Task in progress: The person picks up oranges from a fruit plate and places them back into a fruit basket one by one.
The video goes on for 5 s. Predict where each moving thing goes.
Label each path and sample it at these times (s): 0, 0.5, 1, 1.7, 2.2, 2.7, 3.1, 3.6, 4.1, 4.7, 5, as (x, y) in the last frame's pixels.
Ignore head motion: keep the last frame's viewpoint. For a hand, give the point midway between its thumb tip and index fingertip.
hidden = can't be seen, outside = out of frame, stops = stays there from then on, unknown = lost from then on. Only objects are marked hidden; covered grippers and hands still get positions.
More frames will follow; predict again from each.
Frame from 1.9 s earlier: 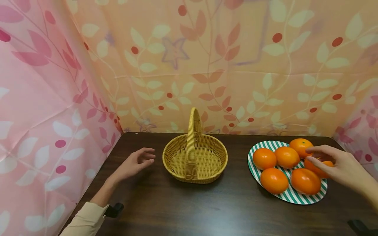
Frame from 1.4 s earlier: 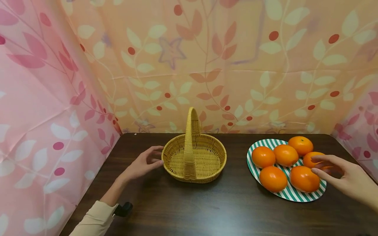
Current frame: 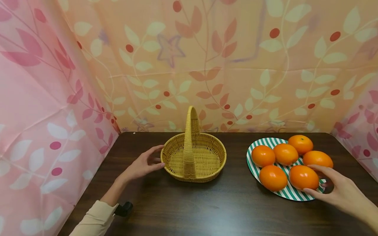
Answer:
orange: (304, 178) (309, 177) (311, 166) (291, 152) (265, 148) (245, 147) (231, 148) (213, 154) (209, 158) (197, 167) (197, 167)
right hand: (308, 182) (314, 180) (317, 167) (296, 152) (269, 148) (249, 146) (234, 147) (215, 153) (211, 156) (214, 157) (224, 153)

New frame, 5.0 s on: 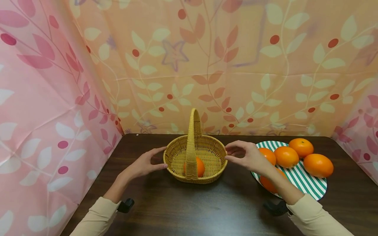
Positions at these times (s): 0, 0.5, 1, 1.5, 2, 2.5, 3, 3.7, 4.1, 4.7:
orange: (273, 181) (273, 181) (273, 181) (273, 181) (273, 181) (274, 180) (276, 180) (281, 164) (269, 155) (241, 146)
right hand: (225, 155) (250, 150) (272, 156) (285, 170) (283, 179) (279, 181) (280, 181) (286, 166) (274, 157) (245, 146)

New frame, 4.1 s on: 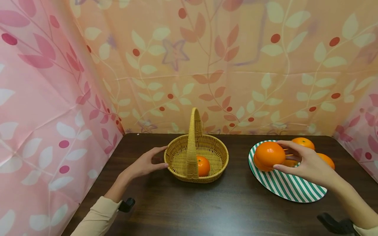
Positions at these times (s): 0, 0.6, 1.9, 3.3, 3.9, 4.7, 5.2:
orange: (270, 154) (242, 145) (216, 150) (184, 153) stops
right hand: (275, 156) (246, 146) (218, 151) (248, 147) (272, 148) (273, 155) (270, 157)

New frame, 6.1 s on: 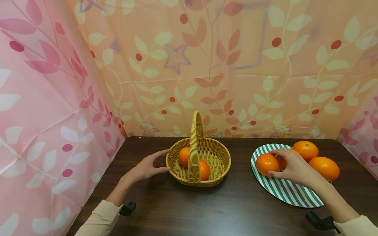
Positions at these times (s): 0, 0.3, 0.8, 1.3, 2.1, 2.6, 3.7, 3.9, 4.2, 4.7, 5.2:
orange: (268, 165) (268, 163) (263, 157) (251, 152) (228, 148) (218, 150) (213, 157) stops
right hand: (269, 165) (270, 163) (266, 157) (254, 152) (231, 147) (221, 150) (220, 152) (225, 151) (238, 151) (262, 153) (290, 155)

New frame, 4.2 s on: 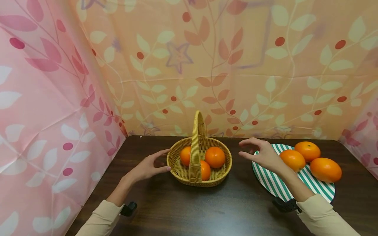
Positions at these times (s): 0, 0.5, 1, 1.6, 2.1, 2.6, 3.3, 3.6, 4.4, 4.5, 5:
orange: (292, 161) (292, 161) (292, 161) (292, 161) (292, 161) (293, 160) (291, 157) (289, 156) (272, 150) (269, 149) (254, 146)
right hand: (240, 151) (264, 154) (292, 156) (295, 157) (291, 159) (291, 160) (292, 159) (290, 157) (275, 150) (272, 149) (257, 146)

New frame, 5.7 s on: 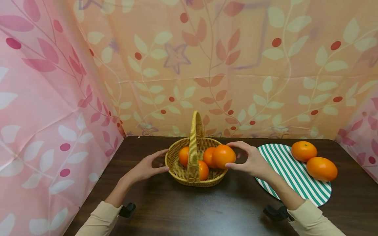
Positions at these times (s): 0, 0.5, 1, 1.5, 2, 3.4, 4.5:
orange: (224, 157) (216, 162) stops
right hand: (226, 156) (219, 163) (232, 158) (253, 158) (280, 160) (334, 161) (328, 169)

